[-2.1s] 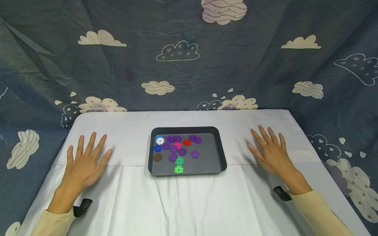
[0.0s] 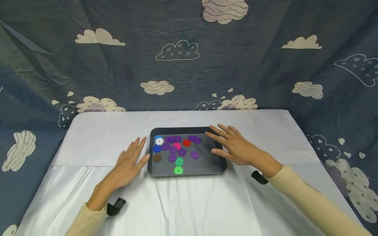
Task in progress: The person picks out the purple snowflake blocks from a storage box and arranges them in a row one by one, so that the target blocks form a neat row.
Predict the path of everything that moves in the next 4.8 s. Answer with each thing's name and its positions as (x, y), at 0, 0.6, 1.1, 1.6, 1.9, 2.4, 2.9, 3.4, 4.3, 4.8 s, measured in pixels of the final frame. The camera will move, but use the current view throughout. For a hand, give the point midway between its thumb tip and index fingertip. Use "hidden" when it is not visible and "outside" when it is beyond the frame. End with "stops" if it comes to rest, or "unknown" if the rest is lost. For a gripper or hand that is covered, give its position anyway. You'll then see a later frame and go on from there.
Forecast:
purple snowflake block: (194, 155) (194, 155) (194, 155) (195, 155) (195, 155) (197, 154) (198, 153) (200, 150) (213, 133) (230, 128)
left hand: (153, 146) (161, 155) stops
right hand: (214, 142) (201, 147) (200, 154) (201, 156) (201, 157) (203, 156) (204, 156) (205, 153) (216, 135) (232, 129)

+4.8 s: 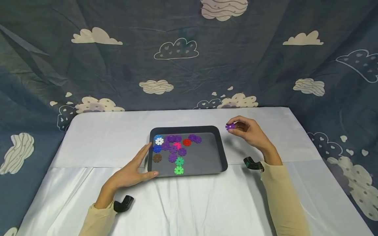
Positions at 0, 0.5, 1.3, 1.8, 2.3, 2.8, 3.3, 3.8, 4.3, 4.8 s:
purple snowflake block: (230, 127) (234, 130) (232, 135) (230, 137) stops
right hand: (232, 128) (237, 131) (238, 133) (237, 136) (238, 137) (238, 138) (238, 137) (235, 133) (224, 135) (207, 140)

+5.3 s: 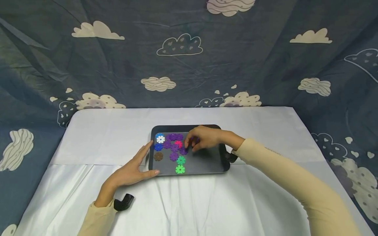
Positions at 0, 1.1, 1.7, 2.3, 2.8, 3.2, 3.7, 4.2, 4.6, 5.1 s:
purple snowflake block: (183, 151) (184, 151) (185, 152) (188, 148) (195, 139) (205, 130) (220, 129) (236, 133) (240, 136) (244, 137)
right hand: (195, 149) (190, 153) (191, 153) (194, 151) (200, 141) (210, 132) (226, 129) (241, 133) (246, 133) (250, 135)

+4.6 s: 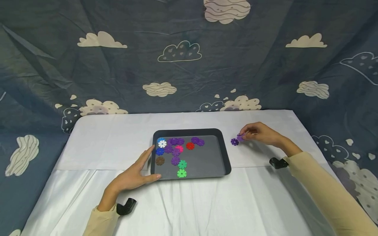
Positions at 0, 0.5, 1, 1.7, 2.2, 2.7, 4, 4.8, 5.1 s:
right hand: (246, 136) (250, 138) (249, 139) (249, 141) (249, 140) (248, 138) (222, 137) (195, 147) (187, 150)

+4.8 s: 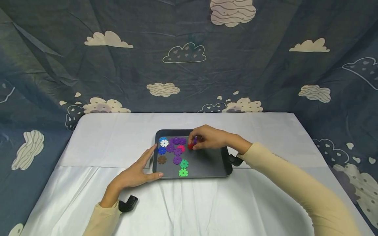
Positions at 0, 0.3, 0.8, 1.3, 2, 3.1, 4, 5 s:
purple snowflake block: (177, 160) (177, 160) (177, 160) (177, 159) (177, 159) (184, 154) (203, 136) (239, 132)
right hand: (197, 147) (190, 151) (183, 159) (183, 160) (183, 161) (189, 154) (208, 136) (244, 131)

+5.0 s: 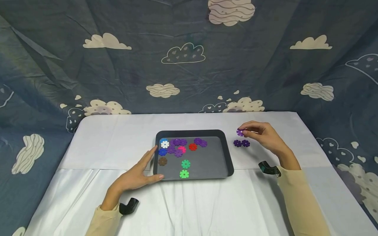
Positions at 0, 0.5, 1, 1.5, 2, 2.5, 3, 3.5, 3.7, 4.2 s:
purple snowflake block: (240, 132) (256, 135) (257, 139) (256, 142) stops
right hand: (245, 131) (259, 134) (262, 138) (261, 141) stops

